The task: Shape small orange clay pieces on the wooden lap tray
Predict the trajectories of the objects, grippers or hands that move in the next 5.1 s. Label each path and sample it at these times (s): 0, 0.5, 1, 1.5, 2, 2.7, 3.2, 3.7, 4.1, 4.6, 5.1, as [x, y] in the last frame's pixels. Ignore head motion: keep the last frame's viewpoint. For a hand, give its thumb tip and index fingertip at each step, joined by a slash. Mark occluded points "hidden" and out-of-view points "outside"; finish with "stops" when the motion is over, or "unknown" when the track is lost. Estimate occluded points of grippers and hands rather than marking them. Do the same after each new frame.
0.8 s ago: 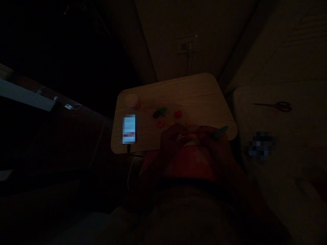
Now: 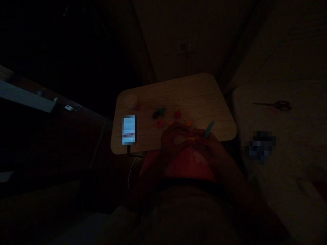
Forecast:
orange clay piece: [191, 138] [191, 140] [189, 140] [189, 140] [189, 138] [194, 140] [197, 143] [192, 140] [191, 138] [193, 136] [194, 136]
left hand: [198, 144]/[193, 137] [197, 143]/[194, 139] [195, 143]/[192, 140] [195, 144]/[191, 140] [194, 143]/[191, 139] [200, 143]/[196, 139] [203, 148]/[198, 142] [195, 140]/[192, 140] [192, 139]/[191, 137] [194, 142]/[191, 143] [198, 139]/[193, 135]
right hand: [192, 138]/[192, 135] [192, 139]/[193, 136] [188, 140]/[193, 139] [189, 139]/[193, 139] [190, 141]/[192, 138] [194, 142]/[189, 136] [194, 143]/[191, 137] [193, 139]/[190, 138] [188, 142]/[190, 139] [187, 144]/[192, 143] [193, 137]/[194, 136]

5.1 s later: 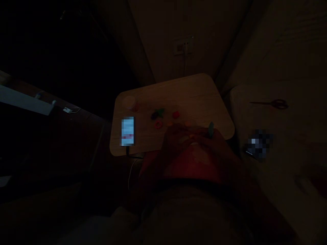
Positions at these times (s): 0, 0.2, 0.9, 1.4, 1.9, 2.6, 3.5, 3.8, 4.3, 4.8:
left hand: [196, 139]/[192, 135] [197, 139]/[193, 134] [198, 140]/[194, 139] [200, 144]/[196, 131] [196, 139]/[194, 133] [198, 141]/[196, 138] [196, 142]/[195, 136] [196, 141]/[194, 141] [197, 143]/[192, 145] [193, 141]/[188, 136]
right hand: [191, 138]/[192, 136] [193, 134]/[198, 139] [191, 140]/[194, 139] [192, 140]/[195, 139] [189, 140]/[193, 137] [191, 140]/[195, 139] [190, 141]/[195, 139] [191, 139]/[196, 139] [192, 143]/[197, 142] [193, 138]/[196, 138]

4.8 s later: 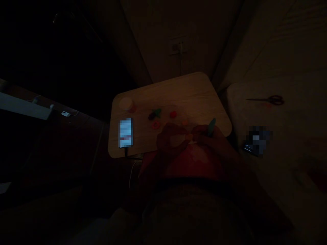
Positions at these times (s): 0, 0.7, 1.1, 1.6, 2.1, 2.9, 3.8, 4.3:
orange clay piece: [190, 137] [189, 139] [188, 139] [189, 139] [190, 138] [192, 128] [192, 124] [192, 124]
teal plastic sculpting tool: [211, 127] [207, 129] [207, 128] [207, 127] [207, 128] hidden [212, 116] [211, 117]
left hand: [191, 140]/[185, 135] [191, 138]/[189, 135] [190, 137]/[183, 134] [192, 140]/[183, 136] [193, 139]/[183, 133] [196, 130]/[194, 126] [195, 127]/[190, 122] [195, 127]/[190, 122]

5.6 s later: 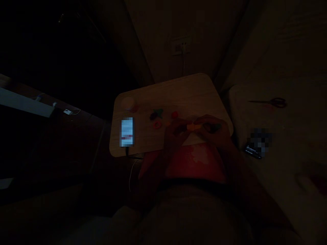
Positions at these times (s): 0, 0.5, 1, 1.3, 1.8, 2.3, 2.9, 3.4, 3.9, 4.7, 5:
teal plastic sculpting tool: [214, 127] [211, 130] [212, 131] [212, 130] [212, 127] [213, 123] [212, 127] [211, 129] [208, 124] [206, 127] [211, 122]
left hand: [194, 131]/[190, 124] [194, 132]/[191, 126] [194, 135]/[190, 125] [193, 133]/[189, 127] [192, 132]/[188, 125] [192, 129]/[188, 126] [190, 130]/[185, 127] [191, 131]/[185, 128] [191, 130]/[188, 127] [193, 132]/[191, 126] [191, 131]/[188, 124]

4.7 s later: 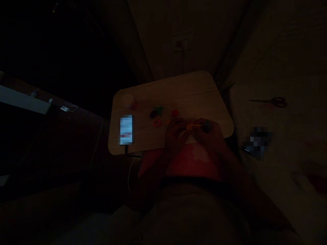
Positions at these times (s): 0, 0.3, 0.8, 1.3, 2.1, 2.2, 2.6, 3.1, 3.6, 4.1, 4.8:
teal plastic sculpting tool: [206, 125] [212, 121] [210, 121] [212, 118] [214, 120] [214, 120] [211, 124] [208, 125] [208, 117] [215, 113] [204, 123]
left hand: [193, 131]/[192, 124] [192, 129]/[189, 123] [193, 131]/[191, 124] [195, 133]/[192, 127] [194, 131]/[189, 126] [195, 130]/[189, 125] [194, 126]/[183, 124] [193, 127]/[188, 127] [195, 130]/[189, 117] [191, 131]/[189, 119] [187, 132]/[188, 124]
right hand: [191, 127]/[193, 128] [195, 124]/[196, 126] [193, 124]/[195, 126] [195, 122]/[197, 122] [192, 122]/[196, 119] [193, 122]/[196, 119] [192, 125]/[194, 120] [192, 127]/[193, 121] [190, 122]/[194, 117] [200, 115]/[200, 116] [195, 123]/[196, 126]

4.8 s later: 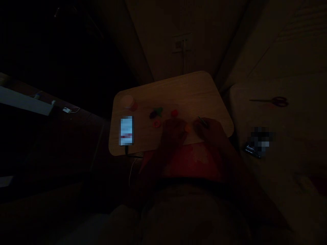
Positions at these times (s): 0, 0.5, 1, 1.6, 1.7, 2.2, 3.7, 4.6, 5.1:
teal plastic sculpting tool: [203, 123] [198, 118] [198, 115] [193, 119] [193, 120] [193, 120] [200, 124] stops
left hand: [187, 132]/[187, 124] [185, 135]/[190, 127] [186, 134]/[189, 127] [186, 134]/[190, 127] [186, 135]/[190, 126] [186, 135]/[191, 126] [191, 132]/[194, 128] stops
right hand: [195, 124]/[196, 126] [201, 119]/[199, 118] [197, 113]/[199, 113] [193, 121]/[195, 122] [193, 122]/[194, 123] [192, 125]/[192, 125] [195, 124]/[197, 127] [194, 121]/[198, 124] [196, 123]/[197, 126]

